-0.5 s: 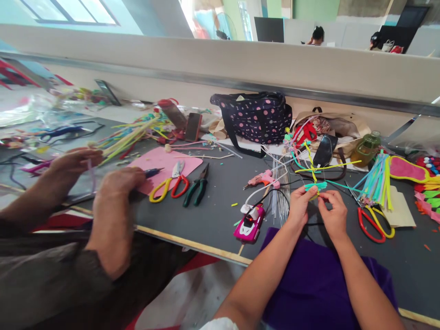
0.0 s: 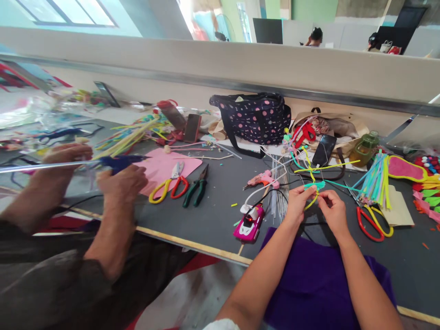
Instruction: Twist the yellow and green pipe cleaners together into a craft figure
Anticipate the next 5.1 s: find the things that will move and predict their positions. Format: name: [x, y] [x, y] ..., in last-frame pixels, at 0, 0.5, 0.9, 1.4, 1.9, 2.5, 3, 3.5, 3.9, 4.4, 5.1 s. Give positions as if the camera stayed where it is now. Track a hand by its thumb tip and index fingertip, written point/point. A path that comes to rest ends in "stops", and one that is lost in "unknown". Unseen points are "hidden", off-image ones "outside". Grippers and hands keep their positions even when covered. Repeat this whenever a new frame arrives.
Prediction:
yellow and green pipe cleaner figure: [314, 182] [312, 181] [312, 181] [317, 180] [320, 181] [317, 182] [324, 187] [324, 189] [321, 189] [323, 192] [328, 195]
left hand: [317, 187]/[316, 190] [316, 187]/[316, 188] [316, 187]/[316, 188] [318, 187]/[316, 180] [316, 185]/[315, 187] [314, 185]/[312, 187] [320, 188]/[319, 191] [320, 188]/[320, 191] [324, 192]/[322, 192] [327, 194]/[323, 195] [331, 198]/[327, 199]
right hand: [320, 198]/[318, 199] [318, 198]/[318, 193] [320, 199]/[316, 196] [326, 193]/[324, 195] [323, 194]/[322, 197] [321, 196]/[320, 198] [331, 191]/[329, 194] [330, 192]/[329, 194] [327, 194]/[325, 198] [331, 192]/[329, 190] [341, 188]/[341, 190]

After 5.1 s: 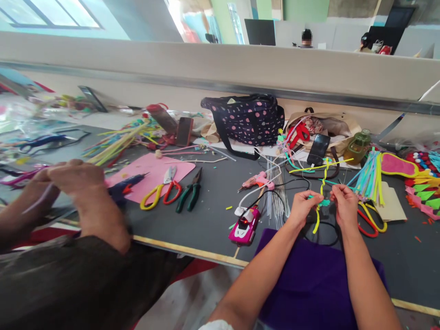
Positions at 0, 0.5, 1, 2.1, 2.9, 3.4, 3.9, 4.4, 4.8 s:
left hand: [324, 197]/[322, 199] [325, 197]/[322, 199] [325, 196]/[322, 198] [314, 188]/[312, 191] [319, 192]/[316, 195] stops
right hand: [334, 187]/[334, 189] [335, 186]/[334, 190] [333, 187]/[332, 185] [321, 193]/[321, 194] stops

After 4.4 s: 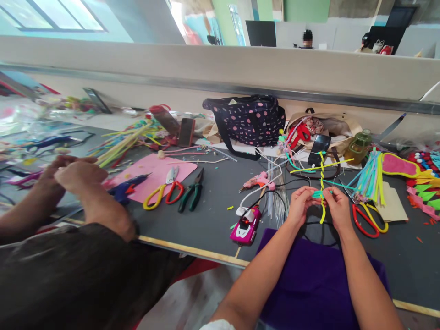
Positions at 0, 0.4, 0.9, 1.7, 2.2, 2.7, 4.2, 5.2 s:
yellow and green pipe cleaner figure: [321, 190] [321, 190] [314, 185] [314, 184] [304, 179] [307, 180] stops
left hand: [315, 191]/[317, 192] [317, 191]/[317, 193] [313, 187]/[312, 188] [312, 187]/[311, 186] [303, 183]/[301, 183] [307, 184]/[305, 183] stops
right hand: [324, 191]/[324, 194] [324, 192]/[322, 195] [321, 194]/[321, 193] [318, 195]/[316, 199] [317, 198]/[317, 197] [317, 197]/[314, 191] [315, 199]/[314, 198] [314, 194]/[312, 198]

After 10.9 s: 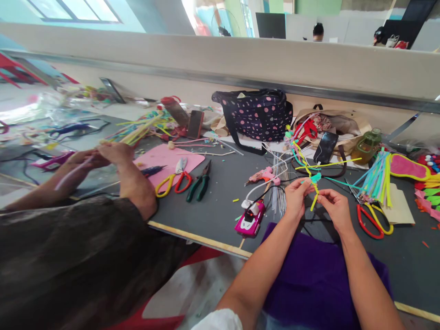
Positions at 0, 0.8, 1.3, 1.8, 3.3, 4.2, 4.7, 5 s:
left hand: [312, 181]/[309, 180] [310, 181]/[308, 180] [310, 181]/[308, 180] [313, 181]/[311, 180] [311, 180]/[309, 179] [320, 186]/[319, 185] [317, 184]/[315, 183] [317, 184]/[314, 182]

